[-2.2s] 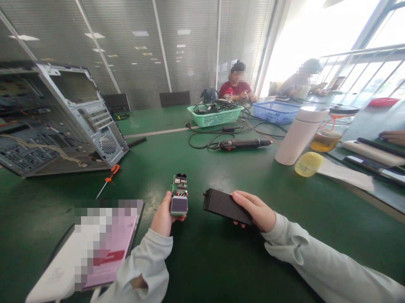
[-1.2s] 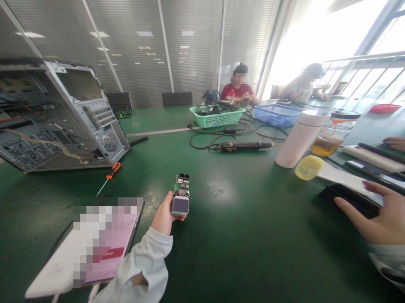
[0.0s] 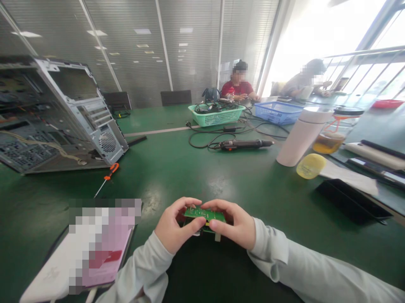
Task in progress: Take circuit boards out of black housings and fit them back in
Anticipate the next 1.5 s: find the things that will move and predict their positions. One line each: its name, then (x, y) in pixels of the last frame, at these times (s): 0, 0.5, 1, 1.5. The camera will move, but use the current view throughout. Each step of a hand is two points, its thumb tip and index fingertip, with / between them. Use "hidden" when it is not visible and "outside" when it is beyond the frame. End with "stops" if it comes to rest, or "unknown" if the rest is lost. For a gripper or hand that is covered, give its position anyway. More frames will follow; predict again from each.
green circuit board with small screen: (204, 219) (208, 215) (210, 211) (208, 217)
left hand: (204, 218)/(202, 206) (206, 219)/(201, 200) (201, 214)/(197, 196) (192, 201)/(196, 199)
right hand: (206, 223)/(200, 211) (202, 226)/(204, 213) (205, 219)/(207, 207) (212, 205)/(207, 215)

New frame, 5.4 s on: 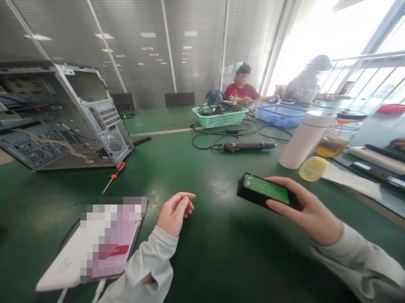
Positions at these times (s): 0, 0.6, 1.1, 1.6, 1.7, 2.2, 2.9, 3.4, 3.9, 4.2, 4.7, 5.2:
green circuit board with small screen: (266, 189) (208, 212) (209, 202) (211, 204) (211, 204) (210, 201) (212, 210) (213, 217) (211, 217) (213, 211) (215, 202) (214, 205)
black rectangular housing: (268, 194) (210, 213) (210, 208) (213, 204) (213, 204) (212, 202) (213, 209) (216, 213) (214, 215) (212, 210) (218, 203) (215, 205)
left hand: (191, 197)/(195, 198) (193, 199)/(201, 201) (203, 209)/(201, 198) (205, 214)/(199, 199) (204, 214)/(199, 200) (204, 211)/(196, 195) (201, 207)/(195, 198) (199, 204)/(204, 207) (190, 195)/(201, 209) (186, 193)/(199, 197) (207, 213)/(203, 198) (202, 207)/(202, 202)
right hand: (255, 201)/(254, 184) (218, 224)/(213, 200) (216, 212)/(216, 204) (219, 214)/(218, 193) (221, 215)/(219, 192) (217, 212)/(219, 199) (218, 205)/(223, 204) (218, 197)/(218, 225) (216, 199)/(218, 238) (217, 199)/(218, 210) (216, 211)/(219, 194) (215, 210)/(217, 198)

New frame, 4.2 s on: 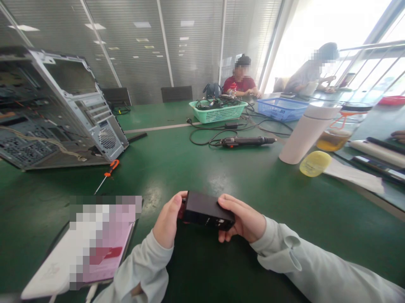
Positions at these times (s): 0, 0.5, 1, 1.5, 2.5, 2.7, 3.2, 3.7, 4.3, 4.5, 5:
green circuit board with small screen: (210, 211) (212, 201) (211, 204) (209, 206) (210, 207) (209, 207) (210, 207) (210, 207) (206, 214) (205, 212) (206, 210)
black rectangular housing: (208, 210) (215, 203) (213, 205) (211, 208) (212, 211) (211, 211) (211, 211) (212, 214) (211, 223) stops
left hand: (181, 192)/(195, 196) (204, 212)/(200, 197) (199, 207)/(199, 200) (196, 203)/(198, 199) (196, 202)/(197, 200) (195, 203)/(198, 200) (196, 203)/(197, 201) (197, 204)/(199, 201) (206, 218)/(205, 212) (204, 216)/(204, 209) (204, 215)/(202, 209)
right hand: (214, 198)/(215, 209) (214, 211)/(216, 192) (212, 210)/(214, 197) (209, 217)/(212, 202) (209, 218)/(212, 206) (208, 218)/(212, 207) (208, 218)/(212, 206) (210, 215)/(213, 206) (208, 219)/(211, 211) (209, 216)/(213, 210) (210, 213)/(214, 207)

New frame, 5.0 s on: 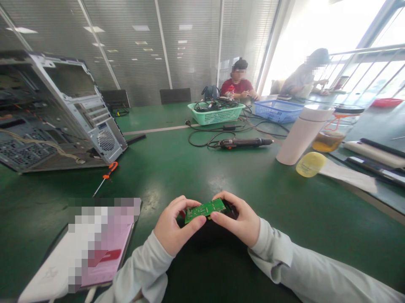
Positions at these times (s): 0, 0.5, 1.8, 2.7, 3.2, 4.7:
green circuit board with small screen: (205, 211) (183, 193) (178, 183) (171, 185) (172, 185) (178, 186)
black rectangular housing: (209, 223) (211, 224) (208, 219) (209, 221) (212, 222) (356, 205)
left hand: (203, 216)/(201, 210) (173, 188)/(181, 194) (173, 187)/(183, 189) (168, 189)/(178, 188) (169, 189)/(179, 189) (173, 190)/(183, 192)
right hand: (209, 214)/(213, 208) (208, 216)/(211, 210) (205, 237)/(210, 208) (212, 235)/(213, 214) (209, 228)/(212, 211) unknown

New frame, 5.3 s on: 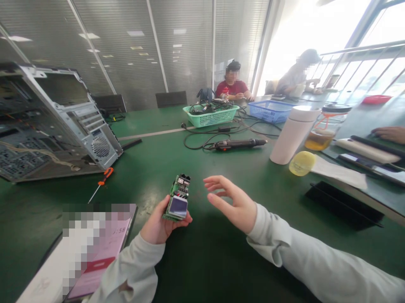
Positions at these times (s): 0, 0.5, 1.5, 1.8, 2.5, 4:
green circuit board with small screen: (179, 198) (195, 225) (199, 213) (200, 212) (207, 220) hidden
left hand: (175, 196)/(188, 207) (194, 213)/(196, 229) (188, 204)/(192, 199) (198, 215)/(195, 205) (189, 211)/(196, 217) (189, 207)/(192, 205)
right hand: (209, 196)/(206, 184) (202, 201)/(200, 211) (203, 202)/(201, 211) (202, 211)/(201, 209) (203, 206)/(210, 223) unknown

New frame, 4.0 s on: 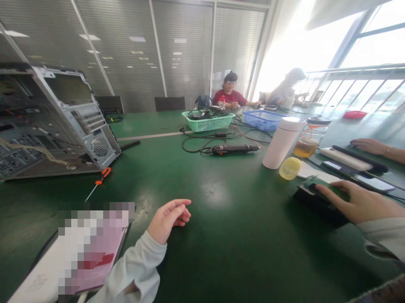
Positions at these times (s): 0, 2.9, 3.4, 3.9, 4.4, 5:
green circuit board with small screen: hidden hidden hidden (279, 177) (209, 197) (208, 196)
black rectangular housing: (321, 205) hidden hidden (255, 167) (209, 191) (210, 199)

